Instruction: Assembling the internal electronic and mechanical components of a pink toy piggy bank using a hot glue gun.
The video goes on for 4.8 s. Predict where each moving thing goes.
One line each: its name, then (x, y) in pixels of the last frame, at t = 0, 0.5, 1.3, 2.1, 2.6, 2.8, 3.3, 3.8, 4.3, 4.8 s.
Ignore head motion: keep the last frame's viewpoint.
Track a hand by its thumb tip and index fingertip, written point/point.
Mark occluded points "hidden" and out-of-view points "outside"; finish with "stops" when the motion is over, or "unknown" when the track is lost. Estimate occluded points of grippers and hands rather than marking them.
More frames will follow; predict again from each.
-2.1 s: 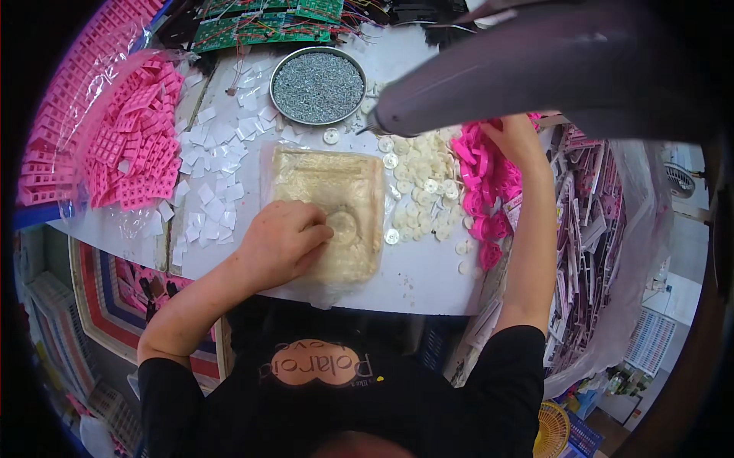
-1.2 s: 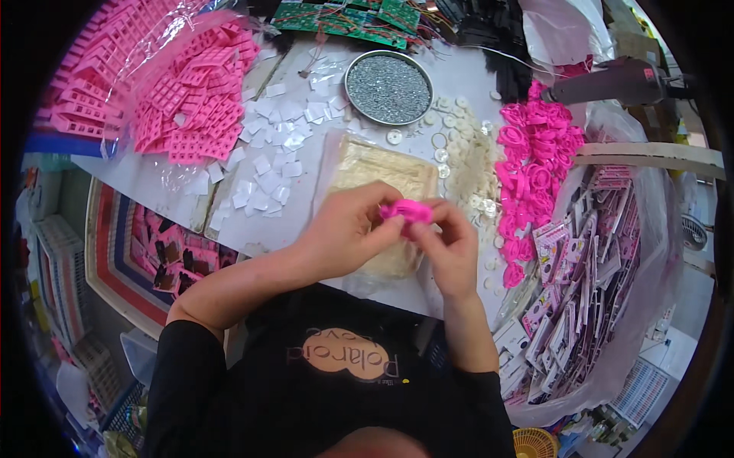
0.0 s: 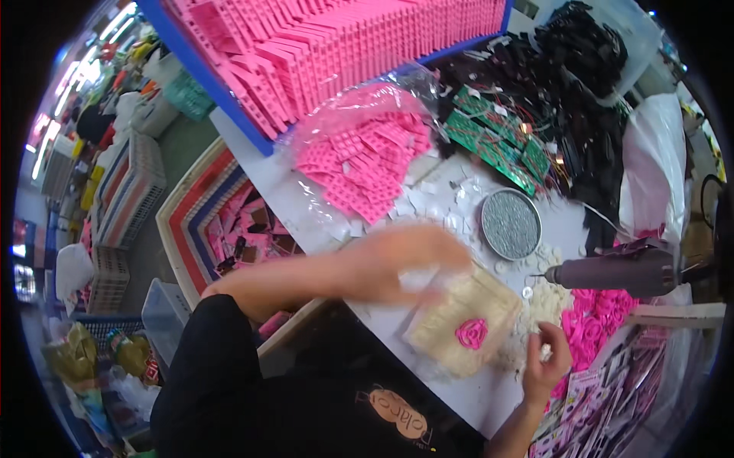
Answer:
pink piggy bank front panel: hidden hidden hidden (470, 143) (482, 296) (445, 258) (453, 292) (500, 334) (480, 309) (461, 306)
Hello Kitty printed card: hidden hidden hidden hidden hidden (593, 398) (628, 408) (503, 355) (473, 315) (462, 317)
left hand: (431, 279)/(455, 253) outside outside (372, 187)/(420, 162) (458, 298)/(471, 274) (430, 272)/(442, 254) (441, 298)/(453, 282) (472, 327)/(480, 308) (453, 315)/(450, 250) (445, 265)/(456, 258)
right hand: (533, 337)/(539, 328) (557, 362)/(560, 355) (554, 381)/(557, 376) (514, 341)/(540, 303) (499, 367)/(527, 331) (592, 397)/(599, 389) (644, 413)/(643, 414) (537, 358)/(546, 342) (480, 352)/(507, 317) (475, 357)/(498, 311)

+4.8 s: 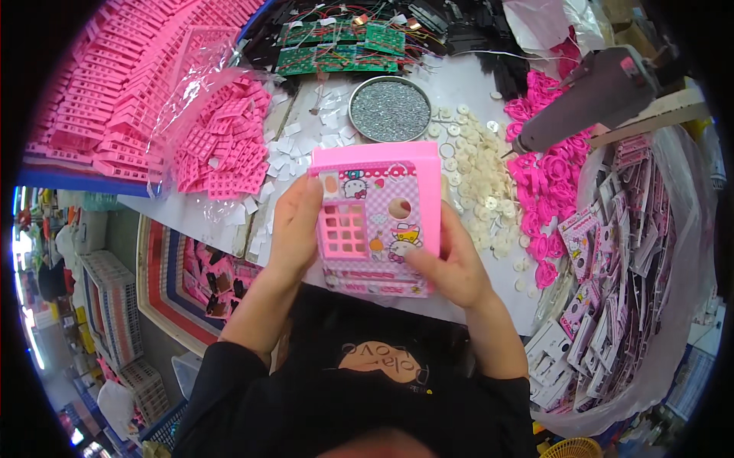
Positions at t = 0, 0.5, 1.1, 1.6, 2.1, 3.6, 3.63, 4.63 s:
pink piggy bank front panel: (378, 215) (378, 201) (383, 203) (413, 164) (393, 222) (388, 208) stops
Hello Kitty printed card: (372, 227) (370, 213) (373, 216) (401, 184) hidden hidden hidden hidden
left hand: (323, 187)/(336, 174) (314, 158)/(340, 164) (309, 165)/(336, 178) (352, 196)/(353, 187) (337, 215)/(369, 198) (233, 195)/(255, 191) (229, 191)/(252, 190) (335, 262)/(343, 252)
right hand: (407, 260)/(411, 200) (402, 278)/(412, 211) (407, 270)/(417, 218) (434, 235)/(437, 194) (429, 234)/(429, 195) (208, 202)/(223, 192) (203, 188)/(219, 180) (345, 259)/(347, 250)

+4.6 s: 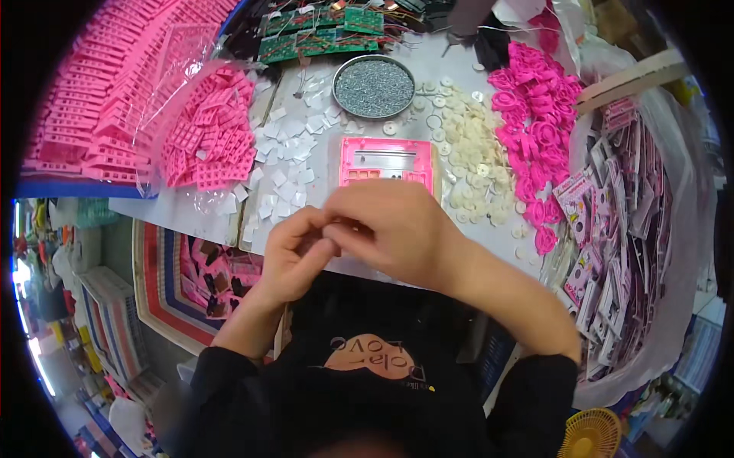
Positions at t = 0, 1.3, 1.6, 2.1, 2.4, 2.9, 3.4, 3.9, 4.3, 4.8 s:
grey electric screwdriver: (470, 14) (470, 14) (470, 14) (463, 121) (450, 152) (453, 162) (454, 171) (466, 146) (528, 124) (504, 38)
left hand: (328, 237)/(335, 227) (371, 94)/(368, 88) (376, 94)/(370, 88) (396, 215)/(401, 207) (402, 221)/(399, 216) (402, 218)/(397, 210) (398, 229)/(393, 213) (388, 223)/(390, 217) (220, 120)/(220, 109) (310, 183)/(299, 164)
right hand: (337, 228)/(338, 219) (410, 204)/(417, 190) (505, 31)/(515, 4) (499, 176)/(468, 94) (467, 213)/(461, 149) (477, 213)/(472, 157) (431, 194)/(436, 166) (442, 173)/(437, 137) (512, 137)/(497, 99) (364, 204)/(360, 168)

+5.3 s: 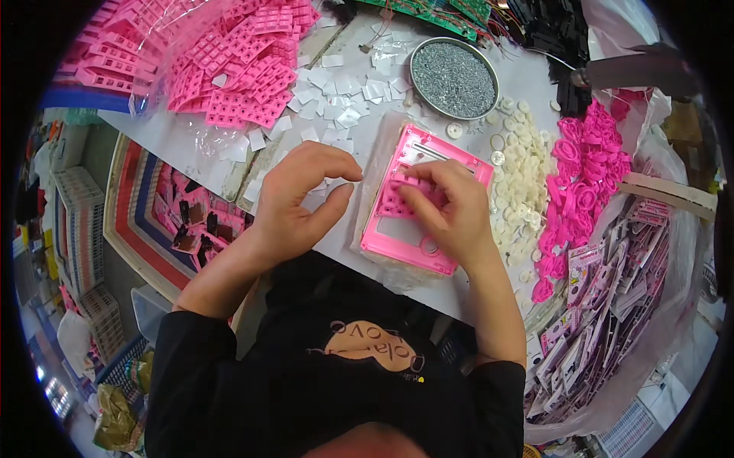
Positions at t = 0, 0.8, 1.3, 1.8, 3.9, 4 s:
circuit board with wires: hidden outside outside (411, 126) (402, 290) (402, 288)
left hand: (341, 188)/(351, 175) outside outside (382, 160)/(355, 63) (390, 305)/(408, 290) (388, 304)/(405, 289)
right hand: (406, 190)/(414, 175) (371, 266)/(396, 183) (373, 257)/(395, 182) (459, 134)/(430, 111) (409, 332)/(403, 235) (407, 324)/(399, 242)

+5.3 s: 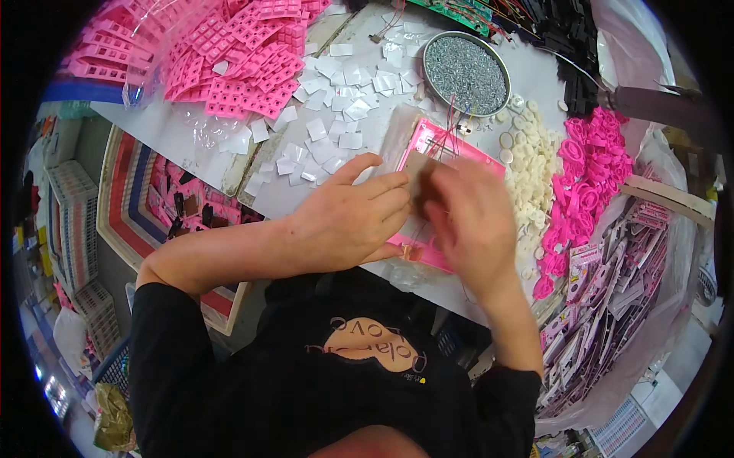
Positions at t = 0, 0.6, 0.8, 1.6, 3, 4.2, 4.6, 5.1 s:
grey electric screwdriver: (665, 111) (665, 111) (665, 111) (643, 198) (567, 231) (559, 254) (530, 290) (570, 287)
left hand: (390, 249)/(404, 209) (462, 74)/(455, 68) (457, 82)/(453, 77) (468, 113)/(462, 100) (417, 228)/(406, 219) (454, 73)/(451, 70) (462, 79)/(454, 74) (404, 233)/(406, 225)
right hand: (429, 211)/(444, 167) (407, 234)/(420, 190) (407, 238)/(421, 194) (611, 177)/(606, 141) (484, 194)/(506, 181) (478, 247)/(497, 221) (429, 251)/(448, 241) (530, 329)/(521, 266)

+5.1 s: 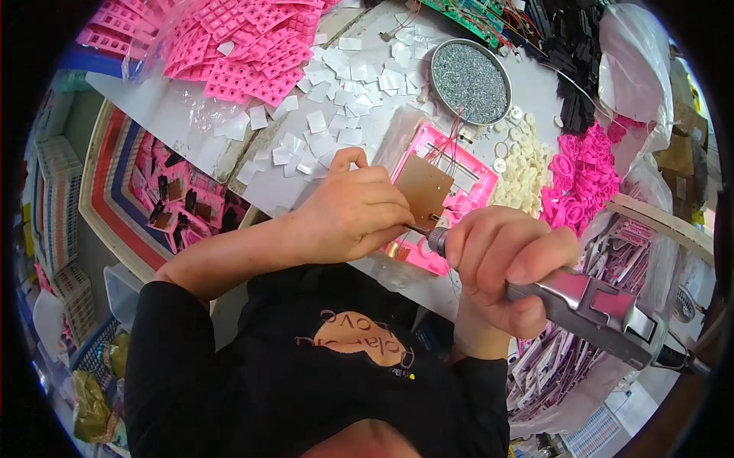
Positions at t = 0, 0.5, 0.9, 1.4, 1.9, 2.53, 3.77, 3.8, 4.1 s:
grey electric screwdriver: (562, 295) (559, 281) (552, 207) (563, 228) (570, 248) (549, 207) (665, 184) stops
left hand: (397, 233)/(400, 225) (393, 218)/(401, 202) (389, 223)/(393, 209) (407, 191)/(413, 172) (402, 195)/(406, 189) (385, 227)/(391, 209) (382, 239)/(374, 239) (384, 237)/(374, 240) (393, 237)/(382, 247)
right hand: (530, 332)/(524, 274) (519, 294)/(519, 243) (473, 173)/(478, 161) (518, 214)/(517, 174) (539, 274)/(539, 207) (469, 172)/(473, 158) (407, 263)/(406, 252) stops

